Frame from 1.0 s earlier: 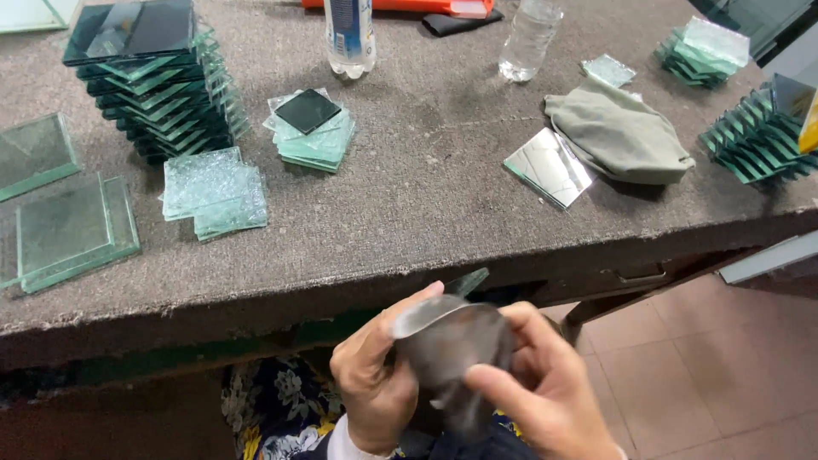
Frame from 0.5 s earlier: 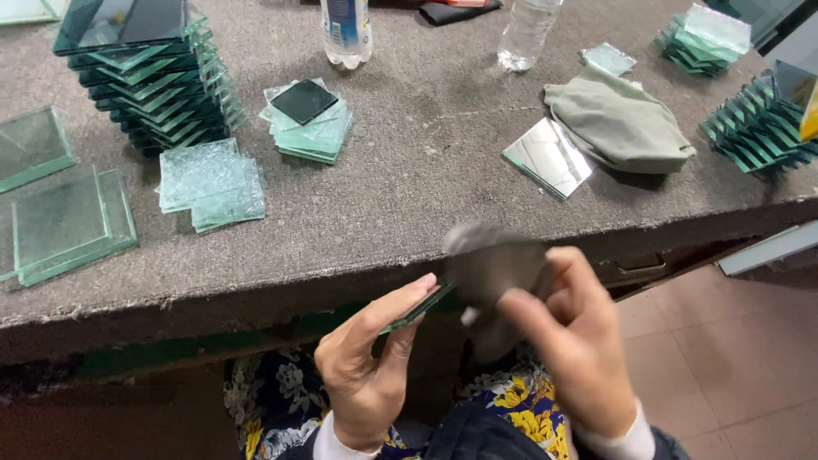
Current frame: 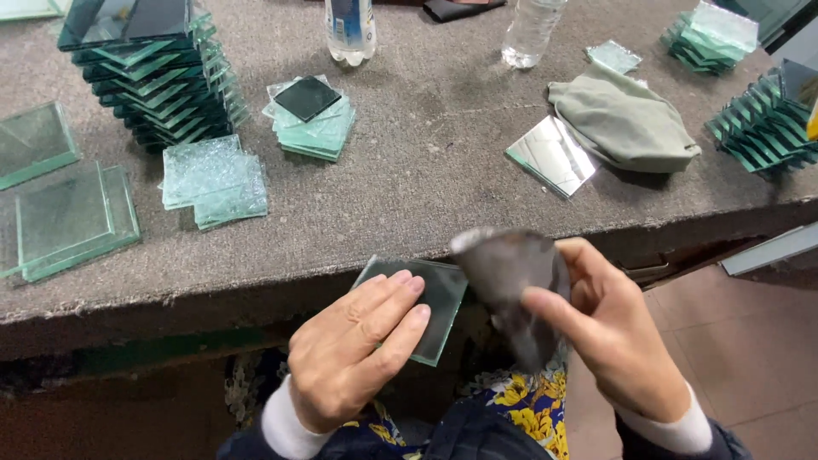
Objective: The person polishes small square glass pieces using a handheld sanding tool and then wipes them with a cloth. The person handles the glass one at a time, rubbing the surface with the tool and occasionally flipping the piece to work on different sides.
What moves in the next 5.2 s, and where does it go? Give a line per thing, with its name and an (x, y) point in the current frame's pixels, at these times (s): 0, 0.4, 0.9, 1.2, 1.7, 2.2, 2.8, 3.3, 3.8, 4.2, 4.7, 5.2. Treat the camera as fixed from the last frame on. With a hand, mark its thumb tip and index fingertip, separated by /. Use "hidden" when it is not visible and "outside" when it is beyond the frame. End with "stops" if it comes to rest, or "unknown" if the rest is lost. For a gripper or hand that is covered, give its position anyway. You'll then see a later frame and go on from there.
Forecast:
square clear glass piece: (412, 307) (395, 312) (392, 310) (392, 323) (398, 319) (393, 318) (392, 334) (394, 321) (383, 322) (376, 323) (387, 316) (415, 342)
folded gray sanding sheet: (516, 289) (497, 299) (464, 384) (488, 325) (471, 371) (461, 368) (489, 309) (448, 364) (425, 329) (438, 299) (471, 298) (488, 316)
left hand: (406, 340)/(426, 317) (413, 364)/(429, 334) (417, 367)/(422, 343) (419, 365)/(427, 350) (417, 380)/(429, 354) (406, 377)/(426, 345) (409, 355)/(414, 353) (373, 373)/(403, 337) (378, 338)/(381, 312) (390, 322)/(387, 307) (375, 318)/(382, 310) (394, 329)/(404, 325)
right hand: (525, 295)/(528, 269) (509, 308)/(517, 282) (488, 401)/(489, 356) (504, 342)/(511, 312) (492, 385)/(491, 348) (483, 383)/(485, 346) (501, 324)/(503, 293) (468, 380)/(473, 338) (445, 349)/(460, 319) (455, 314)/(473, 292) (483, 302)/(483, 278) (502, 315)/(470, 281)

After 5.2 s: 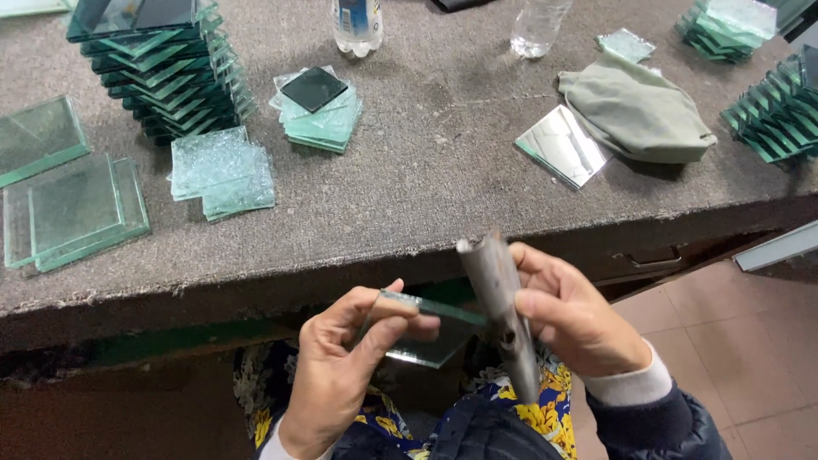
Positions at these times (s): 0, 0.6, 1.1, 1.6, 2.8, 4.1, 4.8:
square clear glass piece: (424, 328) (425, 336) (427, 318) (427, 310) (434, 308) (427, 338) (434, 342)
folded gray sanding sheet: (498, 304) (506, 328) (501, 297) (482, 330) (521, 271) (484, 287) (480, 278)
left hand: (403, 315)/(413, 311) (413, 324)/(422, 324) (411, 292)/(421, 295) (408, 298)/(414, 298) (421, 289)/(438, 280) (415, 297)/(429, 287) (423, 298)/(438, 301)
right hand: (513, 302)/(480, 269) (517, 335)/(502, 303) (517, 308)/(514, 275) (510, 355)/(523, 306) (537, 293)/(559, 250) (507, 300)/(509, 269) (509, 289)/(513, 258)

